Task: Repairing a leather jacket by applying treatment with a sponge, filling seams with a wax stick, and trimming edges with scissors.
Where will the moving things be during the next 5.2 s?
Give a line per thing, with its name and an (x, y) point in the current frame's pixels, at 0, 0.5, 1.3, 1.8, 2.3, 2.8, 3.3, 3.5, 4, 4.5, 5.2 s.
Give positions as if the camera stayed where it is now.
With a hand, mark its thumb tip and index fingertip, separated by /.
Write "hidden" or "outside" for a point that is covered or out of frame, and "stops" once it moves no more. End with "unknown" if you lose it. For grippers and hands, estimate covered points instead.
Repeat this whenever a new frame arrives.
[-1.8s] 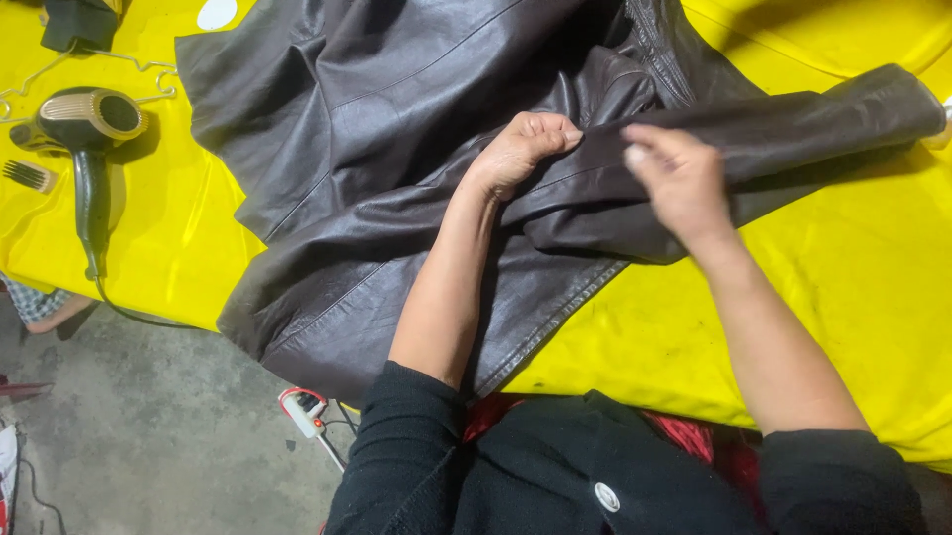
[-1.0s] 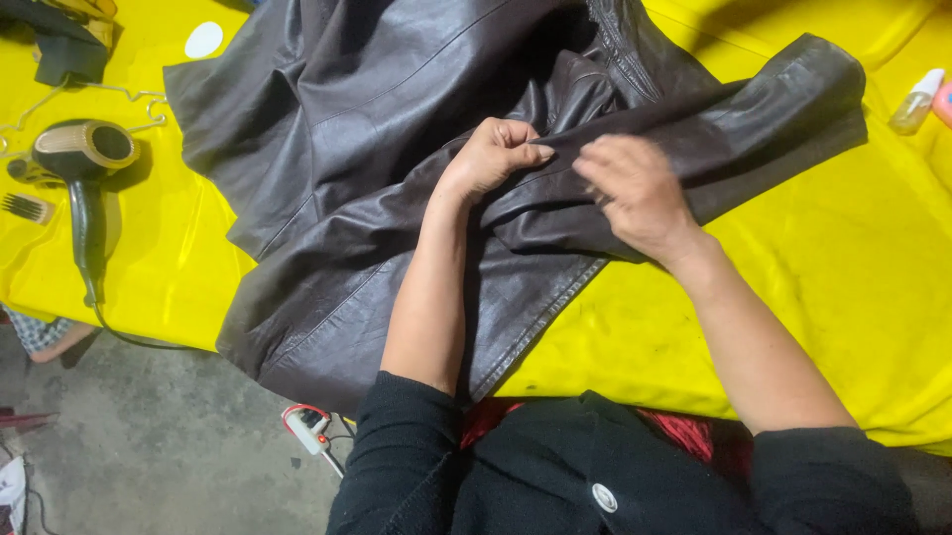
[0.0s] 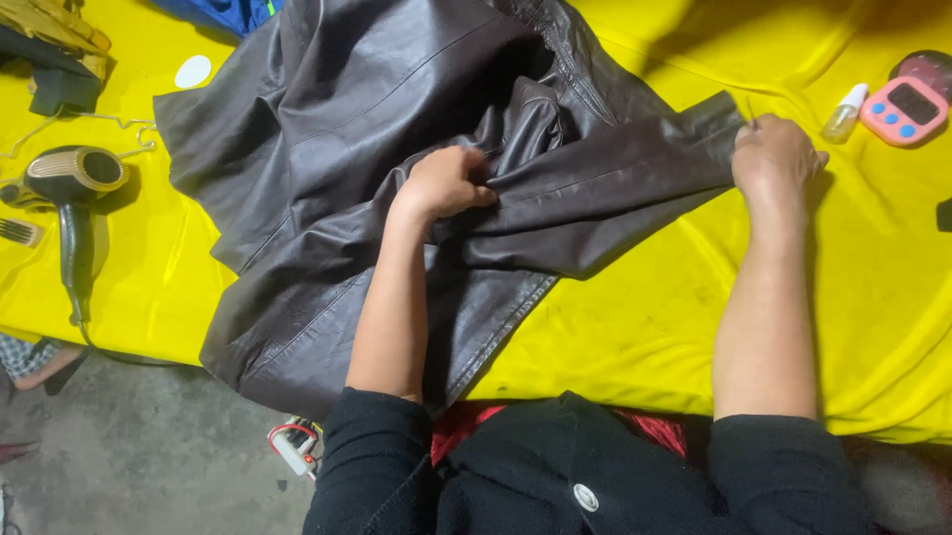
small pink-handled thread snips: (751, 119) (754, 101) (678, 148) (628, 180) (642, 158) (651, 195) (746, 110) (762, 115) (636, 174) (621, 179) (751, 118)
left hand: (490, 198)/(475, 182) (641, 136)/(602, 136) (578, 141)/(582, 148) (577, 138)/(580, 146) (580, 135)/(582, 144) (582, 136)/(585, 146) (600, 154)/(608, 151) (595, 156)/(608, 146) (593, 152)/(600, 152) (592, 153)/(597, 156) (598, 185)/(605, 169)
right hand: (753, 126)/(751, 129) (745, 108)/(750, 127) (607, 161)/(606, 140) (605, 178)/(610, 150) (621, 158)/(622, 136) (659, 142)/(641, 119) (719, 111)/(733, 84) (717, 109)/(736, 117) (618, 159)/(621, 153) (610, 166)/(615, 158) (704, 115)/(724, 119)

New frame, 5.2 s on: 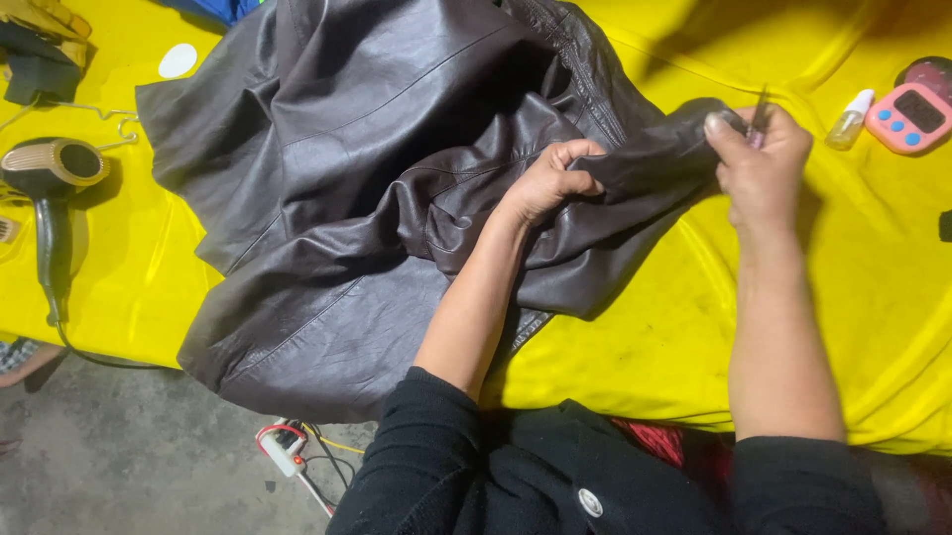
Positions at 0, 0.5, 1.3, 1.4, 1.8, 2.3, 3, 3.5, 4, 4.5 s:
small pink-handled thread snips: (757, 122) (768, 130) (653, 177) (655, 176) (663, 172) (674, 167) (709, 146) (735, 131) (690, 157) (687, 170)
left hand: (599, 187)/(607, 172) (682, 160)/(650, 170) (626, 151)/(633, 157) (626, 152)/(634, 154) (631, 153)/(641, 149) (623, 149)/(633, 145) (628, 159)/(638, 149) (641, 172)/(648, 172) (654, 168)/(653, 167) (630, 152)/(636, 167)
right hand: (709, 118)/(730, 122) (730, 133)/(735, 124) (644, 163)/(646, 167) (660, 155)/(664, 156) (650, 158)/(661, 141) (647, 175)/(655, 141) (670, 161)/(665, 144) (690, 132)/(696, 127) (667, 147)/(665, 152) (643, 158)/(669, 147)

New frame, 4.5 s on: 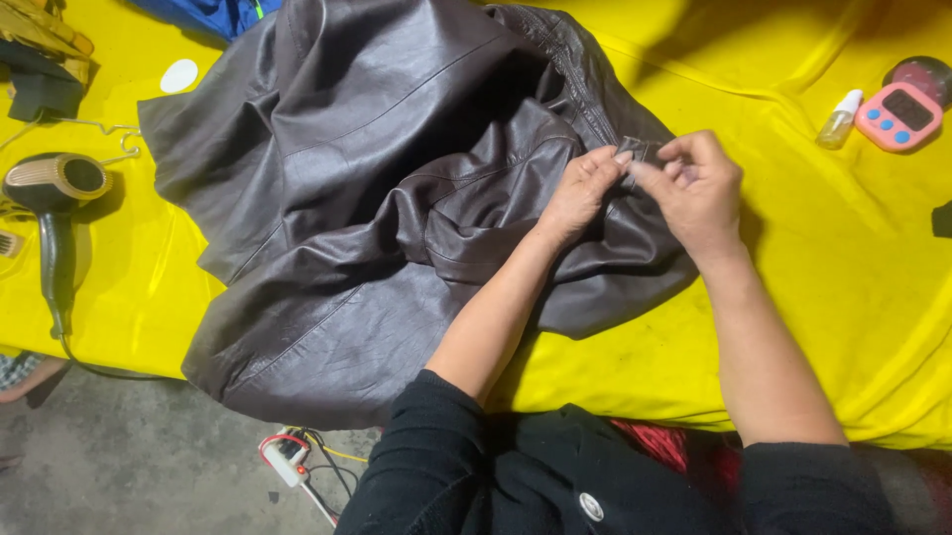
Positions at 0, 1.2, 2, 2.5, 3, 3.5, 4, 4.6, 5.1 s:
dark brown leather jacket: (406, 189) (407, 188) (422, 189) stops
small pink-handled thread snips: (683, 172) hidden hidden (730, 134) (710, 148) (720, 140) (698, 179) (685, 185) (691, 169)
left hand: (627, 156)/(633, 170) (621, 171)/(626, 171) (641, 174)/(636, 163) (650, 181)/(647, 181) (654, 189)/(650, 186) (644, 169)/(646, 183) (641, 184)/(638, 167) (636, 163)/(636, 174) (643, 173)/(638, 180)
right hand: (640, 162)/(664, 150) (644, 169)/(646, 148) (655, 158)/(661, 157) (690, 142)/(691, 139) (670, 170)/(679, 150) (683, 147)/(683, 146) (665, 196)/(661, 172) (647, 210)/(641, 156) (653, 193)/(658, 181)

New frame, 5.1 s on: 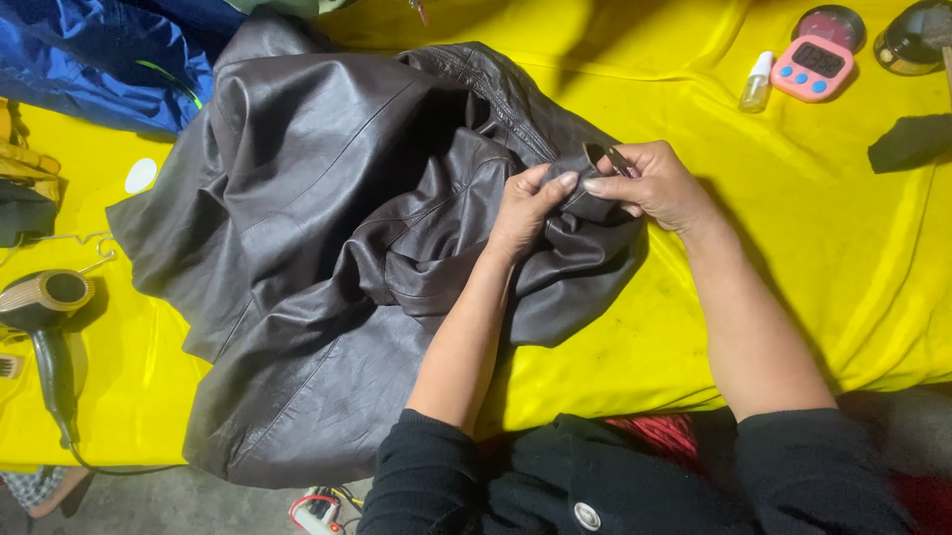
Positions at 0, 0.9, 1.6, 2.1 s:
small pink-handled thread snips: (619, 163) (635, 144) (602, 169) (625, 141)
left hand: (573, 177)/(572, 184) (572, 179)/(581, 179) (559, 168)/(569, 162) (566, 174)/(570, 162)
right hand: (590, 193)/(592, 180) (603, 173)/(604, 154) (581, 174)/(577, 148) (594, 160)/(594, 138)

